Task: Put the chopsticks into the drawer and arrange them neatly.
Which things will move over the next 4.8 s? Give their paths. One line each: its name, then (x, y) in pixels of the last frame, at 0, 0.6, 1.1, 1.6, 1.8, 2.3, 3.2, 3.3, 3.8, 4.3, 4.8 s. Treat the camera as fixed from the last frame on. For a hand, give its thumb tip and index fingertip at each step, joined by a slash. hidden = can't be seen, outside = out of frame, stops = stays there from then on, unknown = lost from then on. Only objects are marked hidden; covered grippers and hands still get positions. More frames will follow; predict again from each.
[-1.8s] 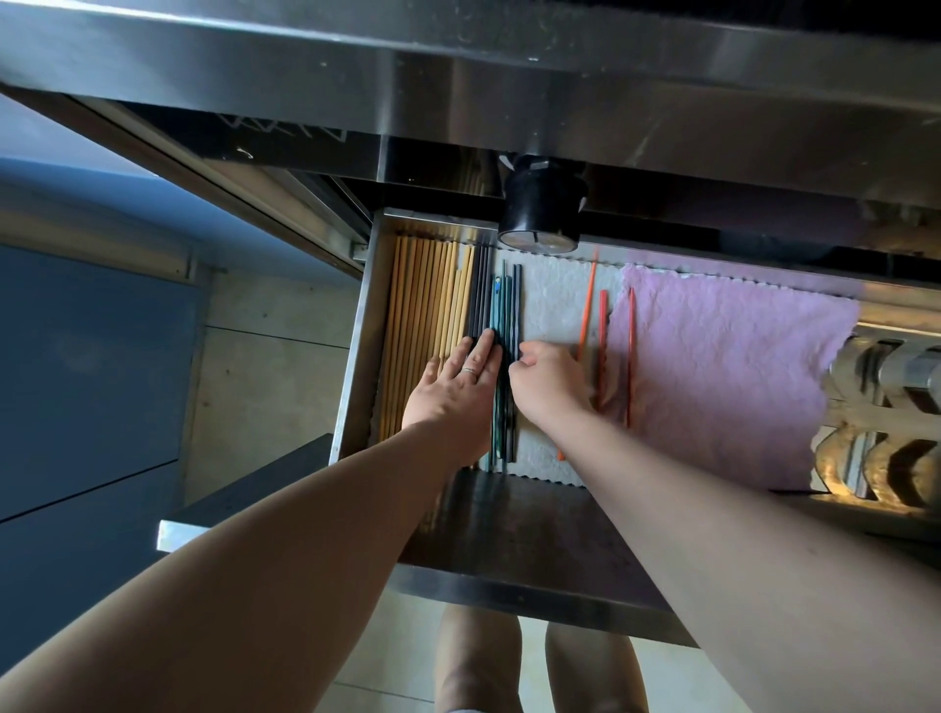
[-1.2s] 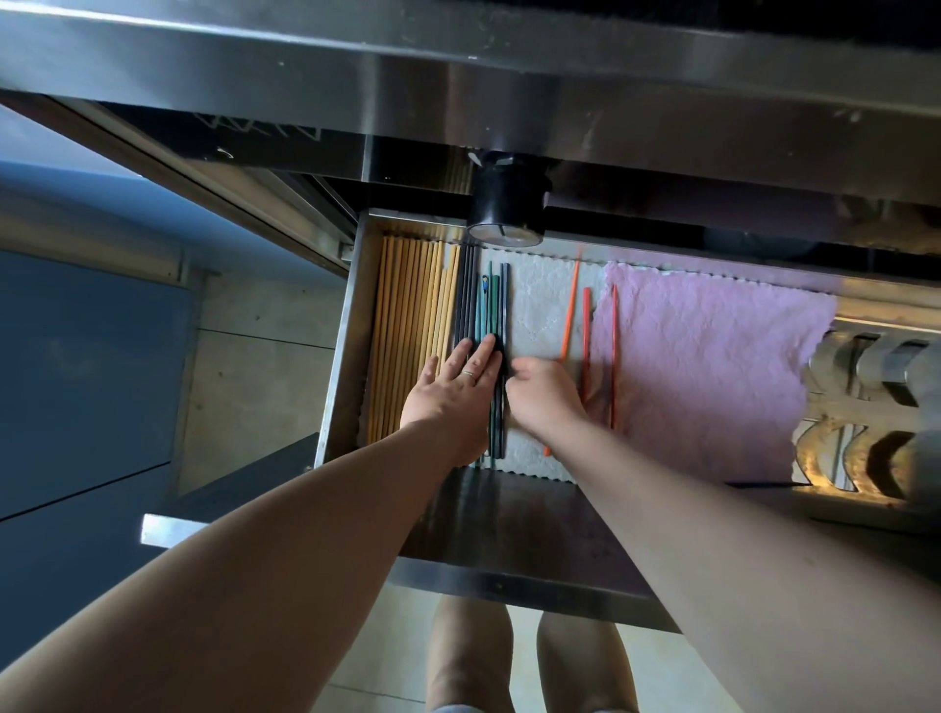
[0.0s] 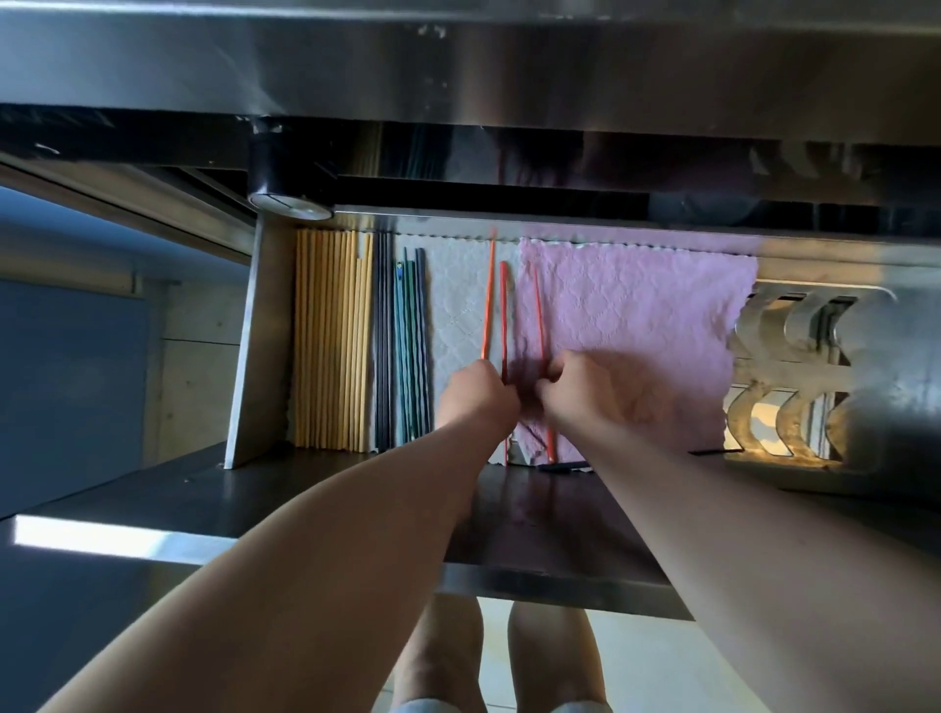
red chopstick: (506, 363) (441, 361) (440, 358) (432, 358) stops
red chopstick: (544, 360) (471, 342) (451, 343) (440, 345) stops
orange chopstick: (487, 338) (487, 338) (487, 338) (484, 337) (487, 337) (486, 338) (434, 358) stops
left hand: (506, 388)/(494, 392) (439, 387)/(429, 403) (397, 371)/(410, 343) (394, 382)/(431, 311) (401, 379)/(440, 313) (398, 388)/(430, 318) (395, 403)/(425, 336) (395, 407)/(426, 339) (438, 439)/(442, 424) (422, 571)/(441, 567) (462, 555)/(469, 551)
right hand: (543, 383)/(546, 379) (474, 357)/(472, 352) (457, 366)/(453, 363) (473, 348)/(463, 338) (484, 339)/(502, 336) (480, 350)/(490, 357) (453, 377)/(441, 388) (460, 381)/(445, 385) (515, 425)/(495, 421) (650, 623)/(619, 591) (715, 559)/(690, 550)

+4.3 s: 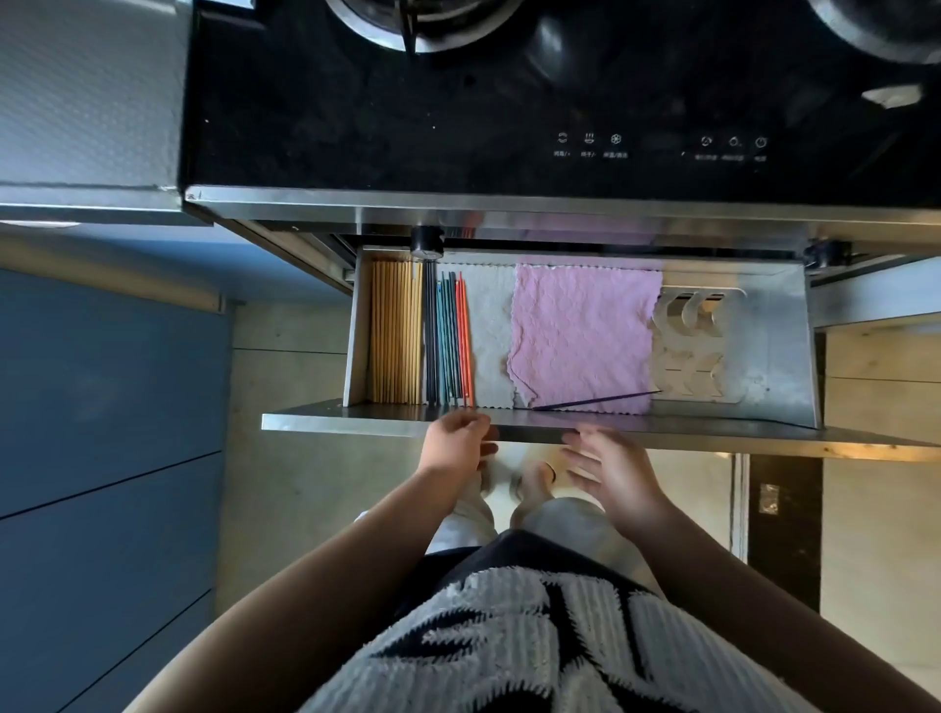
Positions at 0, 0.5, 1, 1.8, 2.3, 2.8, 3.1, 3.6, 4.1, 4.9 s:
black chopstick: (594, 400) (594, 400) (591, 400) (560, 369) (495, 335) (494, 337) (491, 334) (469, 337) stops
left hand: (481, 420)/(489, 422) (499, 414)/(501, 416) (489, 381)/(488, 367) (455, 376)/(459, 360) (433, 365)/(448, 326) (432, 362)/(468, 323) (435, 361)/(466, 317) (423, 360)/(448, 315) (429, 366)/(460, 325) (453, 369)/(460, 341)
right hand: (586, 432)/(573, 427) (616, 408)/(605, 406) (573, 402)/(554, 396) (536, 354)/(534, 355) (495, 307)/(493, 300) (491, 317)/(490, 306) (487, 310)/(486, 299) (473, 318)/(469, 318) (484, 322)/(483, 312) (487, 336)/(487, 325)

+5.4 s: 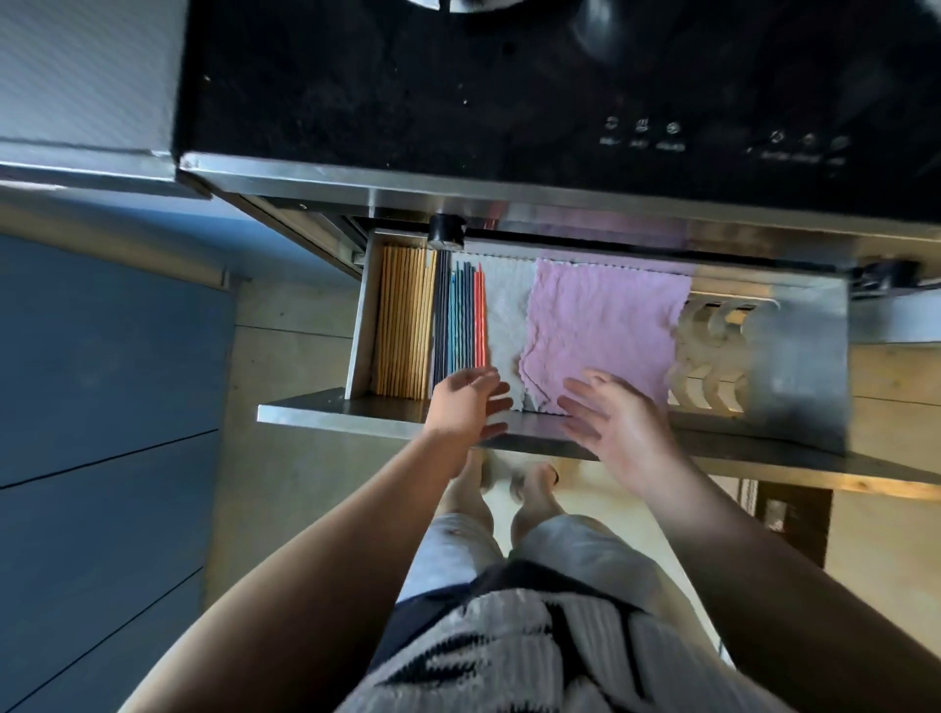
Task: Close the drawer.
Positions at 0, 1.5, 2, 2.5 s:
stainless steel drawer: (600, 365) (601, 301) (599, 266) (604, 257)
left hand: (495, 377)/(500, 374) (512, 343)/(499, 326) (526, 279)/(504, 260) (528, 265)/(516, 236)
right hand: (591, 380)/(580, 371) (632, 345)/(632, 337) (641, 286)/(625, 269) (640, 280)/(631, 258)

